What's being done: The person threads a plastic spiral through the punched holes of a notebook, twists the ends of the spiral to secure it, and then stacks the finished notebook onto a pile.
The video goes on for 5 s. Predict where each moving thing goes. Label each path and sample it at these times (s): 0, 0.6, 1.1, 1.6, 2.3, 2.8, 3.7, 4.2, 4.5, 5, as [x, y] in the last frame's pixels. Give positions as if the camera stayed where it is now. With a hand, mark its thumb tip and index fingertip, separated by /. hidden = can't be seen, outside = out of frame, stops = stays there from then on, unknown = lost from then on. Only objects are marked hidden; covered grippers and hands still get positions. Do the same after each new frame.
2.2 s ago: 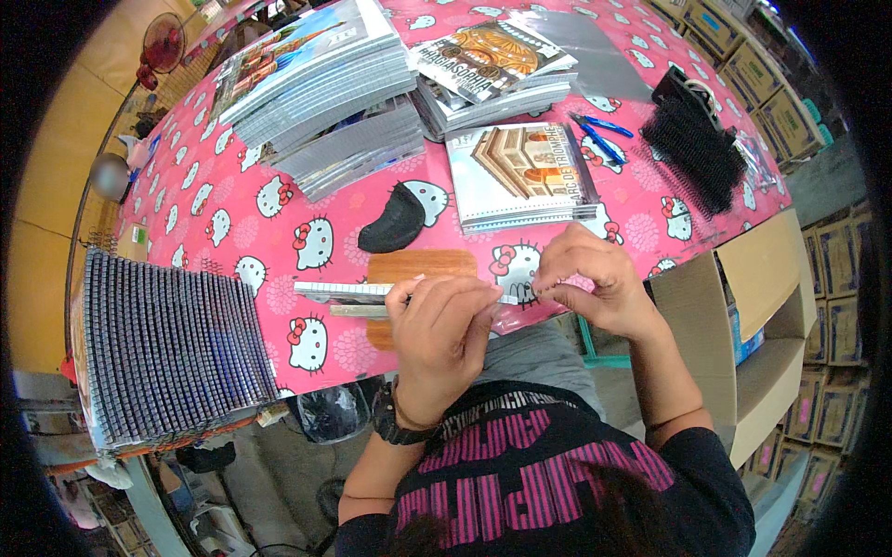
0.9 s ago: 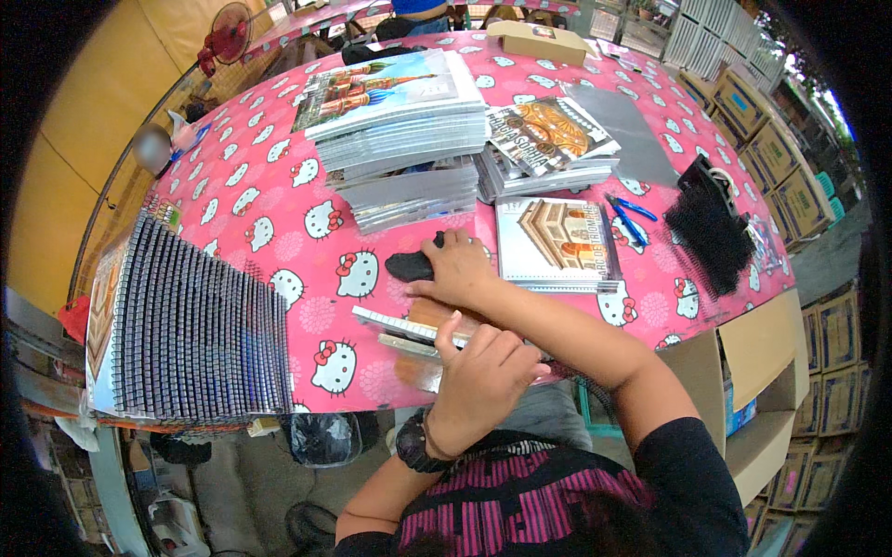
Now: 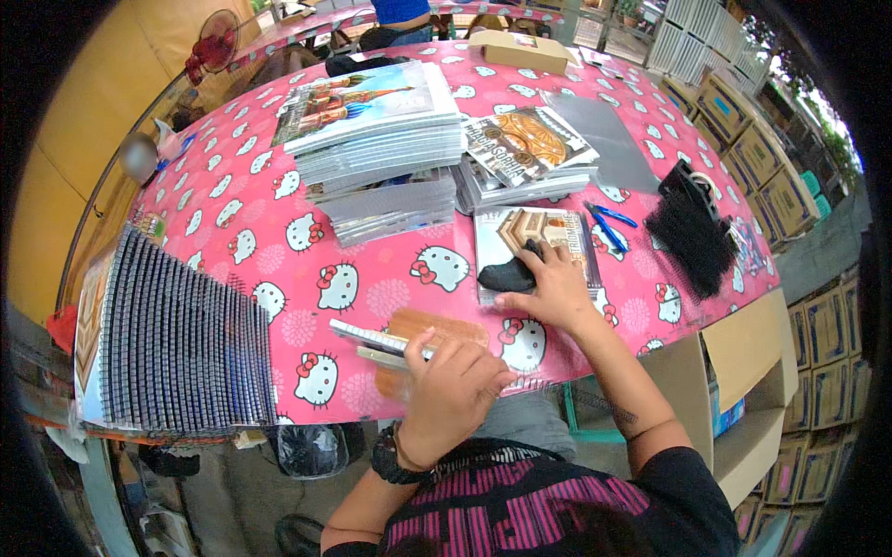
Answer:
black rubber pad: [507, 274] [551, 355] [507, 356] [461, 331] [459, 319] [410, 309] [489, 244] [525, 279] stops
notebook with arch cover: [401, 345] [429, 353] [436, 359] [426, 354] [430, 345] [436, 341] [443, 346] [457, 365] [460, 365] [466, 309]
black plastic spiral coil: [574, 391] [581, 381] [562, 384] [527, 368] [508, 356] [475, 343] [450, 335] [503, 392] [484, 419] [443, 400]
left hand: [512, 384]/[502, 367] [486, 382]/[478, 352] [482, 381]/[452, 322] [455, 365]/[412, 309] [399, 337]/[345, 295] [379, 326]/[348, 292] [375, 328]/[359, 303] [470, 353]/[454, 335] [470, 343]/[446, 329] [413, 366]/[392, 315]
right hand: [503, 297]/[524, 252] [600, 368]/[529, 347] [526, 364]/[494, 332] [500, 343]/[476, 318] [469, 318]/[446, 312] [437, 300]/[424, 294] [479, 274]/[489, 237] [468, 363]/[458, 306] [467, 341]/[454, 297] [638, 267]/[630, 141]

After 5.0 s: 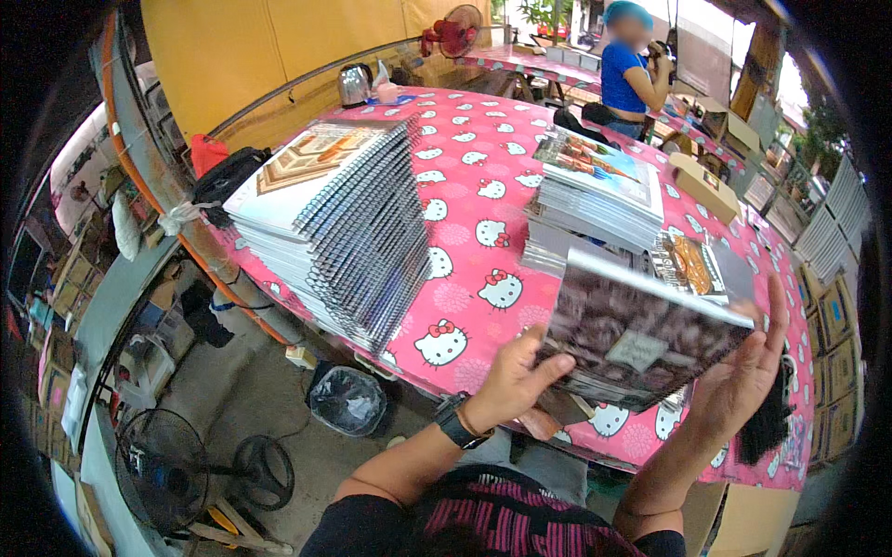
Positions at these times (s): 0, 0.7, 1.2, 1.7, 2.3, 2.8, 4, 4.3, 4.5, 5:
black rubber pad: [662, 348] [662, 348] [662, 348] [662, 348] [662, 348] [662, 348] [706, 356] [705, 393] [714, 389] [714, 389]
notebook with arch cover: [638, 334] [213, 50] [312, 145] [310, 157] [316, 150] [322, 161] [317, 150] stops
wooden slotted stand: [551, 411] [551, 411] [545, 385] [551, 381] [549, 381] [554, 380] [589, 382] [558, 383] [554, 384] [545, 383]
black plastic spiral coil: [585, 390] hidden hidden [255, 173] [274, 147] hidden hidden hidden hidden hidden
left hand: [569, 361]/[570, 321] [183, 111]/[173, 82] [334, 200]/[320, 159] [315, 221]/[307, 198] [301, 210]/[289, 185] [381, 164]/[375, 116] [528, 375]/[552, 325] [545, 382]/[551, 346] [542, 394]/[549, 358] [577, 365]/[588, 299]
right hand: [745, 337]/[761, 281] [591, 317]/[582, 277] [594, 354]/[584, 332] [607, 366]/[598, 349] [593, 373]/[584, 357] [594, 403]/[584, 389] [684, 371]/[708, 355] [686, 405]/[713, 385] [632, 395]/[643, 368] [667, 366]/[668, 352]

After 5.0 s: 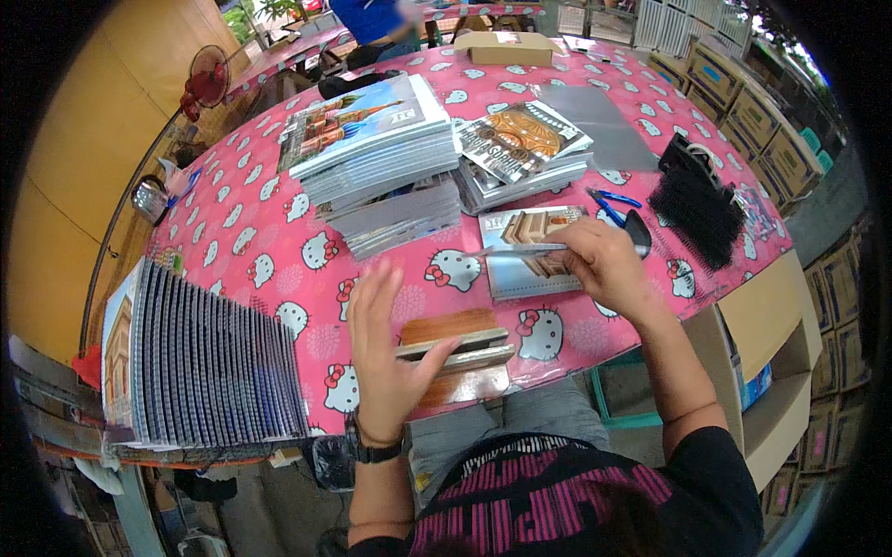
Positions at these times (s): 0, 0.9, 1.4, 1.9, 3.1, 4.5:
notebook with arch cover: [537, 251] [442, 340] [442, 345] [429, 349] [430, 341] [421, 340]
black plastic spiral coil: hidden hidden hidden hidden [572, 289] [547, 341]
left hand: [455, 339]/[410, 276] [391, 372]/[375, 350] [377, 368]/[355, 347] [350, 339]/[328, 320] [523, 364]/[496, 312] [494, 358]/[497, 343]
right hand: [561, 262]/[553, 248] [511, 345]/[509, 328] [525, 352]/[523, 327] [481, 339]/[476, 328] [593, 293]/[581, 270] [554, 341]/[541, 332]

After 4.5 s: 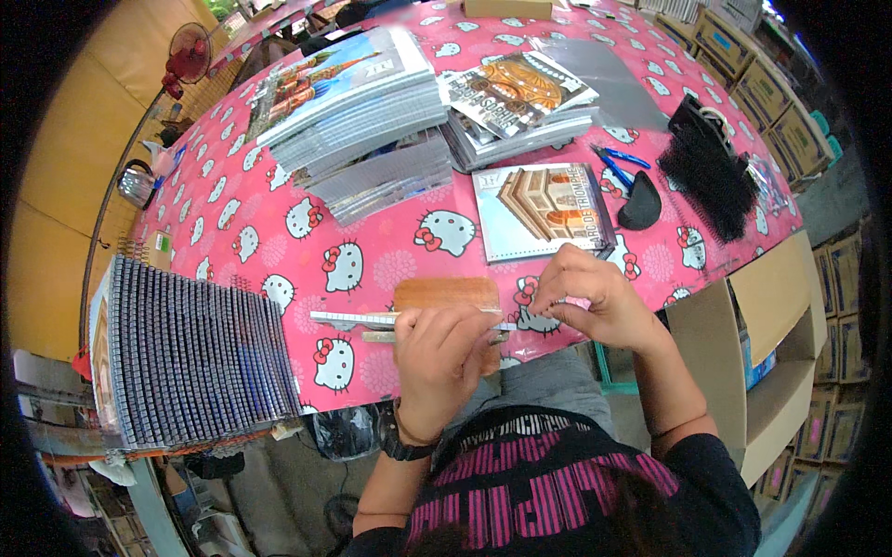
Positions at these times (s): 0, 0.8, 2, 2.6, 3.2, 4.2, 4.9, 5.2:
black rubber pad: [640, 203] [640, 203] [635, 197] [543, 282] [537, 283] [496, 292] [455, 275] [455, 298]
black plastic spiral coil: [546, 319] [570, 328] [574, 303] [581, 314] [578, 322] [569, 330] [546, 313] [529, 323]
left hand: [487, 336]/[490, 322] [511, 336]/[505, 316] [506, 326]/[502, 305] [507, 335]/[496, 310] [505, 332]/[498, 311] [470, 342]/[441, 302] [435, 334]/[391, 290] [425, 331]/[375, 290]
right hand: [554, 318]/[540, 309] [582, 276]/[572, 240] [632, 214]/[646, 186] [594, 289]/[529, 273] [594, 286]/[518, 278] [512, 307]/[494, 292] [467, 301]/[457, 278] [462, 298]/[446, 286]

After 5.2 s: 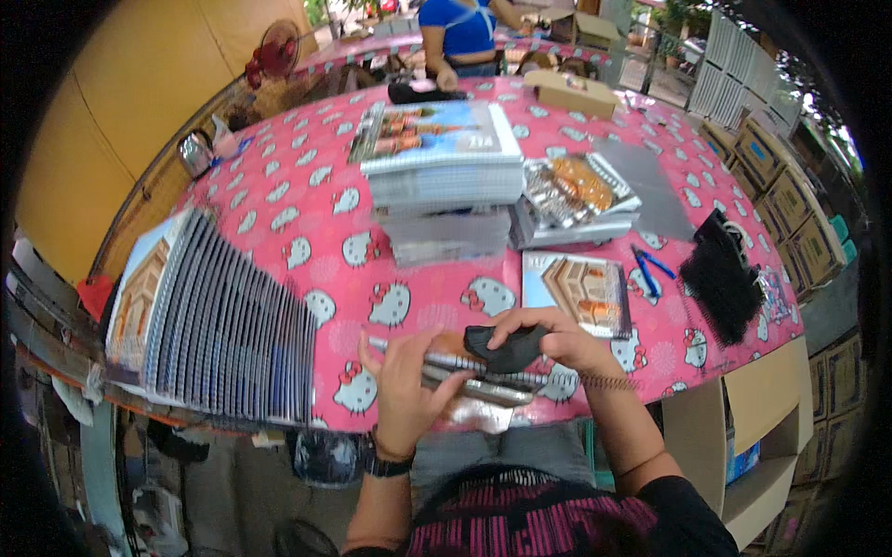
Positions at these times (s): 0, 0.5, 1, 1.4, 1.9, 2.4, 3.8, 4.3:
black rubber pad: [505, 347] [501, 337] [487, 337] [458, 318] [422, 338] [552, 290] stops
notebook with arch cover: [460, 366] [471, 367] [479, 368] [476, 371] [469, 373] [523, 380] [528, 321] [236, 153]
black plastic spiral coil: [557, 380] [541, 375] [526, 380] [501, 370] [483, 371] [535, 370] [500, 420] hidden
left hand: [465, 372]/[436, 326] [430, 353]/[383, 318] [411, 345]/[399, 317] [400, 346]/[391, 324] [393, 343]/[387, 322] [449, 342]/[450, 327] [446, 378]/[436, 340] [317, 382]/[276, 344]
right hand: [511, 348]/[493, 338] [505, 330]/[484, 323] [496, 336]/[475, 333] [467, 334]/[459, 319] [449, 344]/[439, 327] [535, 355]/[536, 314] [686, 293]/[631, 246] [274, 179]/[253, 129]

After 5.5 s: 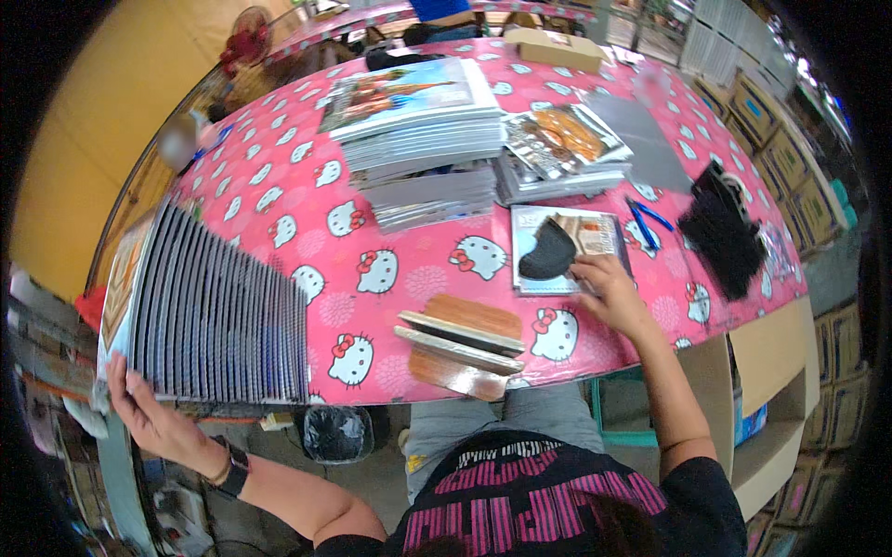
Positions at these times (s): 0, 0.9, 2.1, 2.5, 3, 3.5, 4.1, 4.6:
notebook with arch cover: [569, 249] [470, 287] [425, 337] [431, 330] [435, 325] [433, 322] [434, 326] [433, 332]
black plastic spiral coil: hidden hidden [688, 249] [578, 314] [562, 348] [548, 344] [547, 345] [548, 351]
left hand: [129, 377]/[115, 357] [380, 308]/[358, 275] [355, 300]/[359, 284] [534, 358]/[513, 313] [529, 352]/[523, 326] [501, 349]/[507, 332] [496, 352]/[509, 342] [495, 369]/[505, 357]
right hand: [581, 290]/[577, 267] [575, 313]/[594, 257] [683, 252]/[686, 240] [580, 329]/[567, 305] [555, 358]/[542, 338] [553, 355]/[541, 335] [550, 352]/[537, 335] [547, 361]/[534, 338]

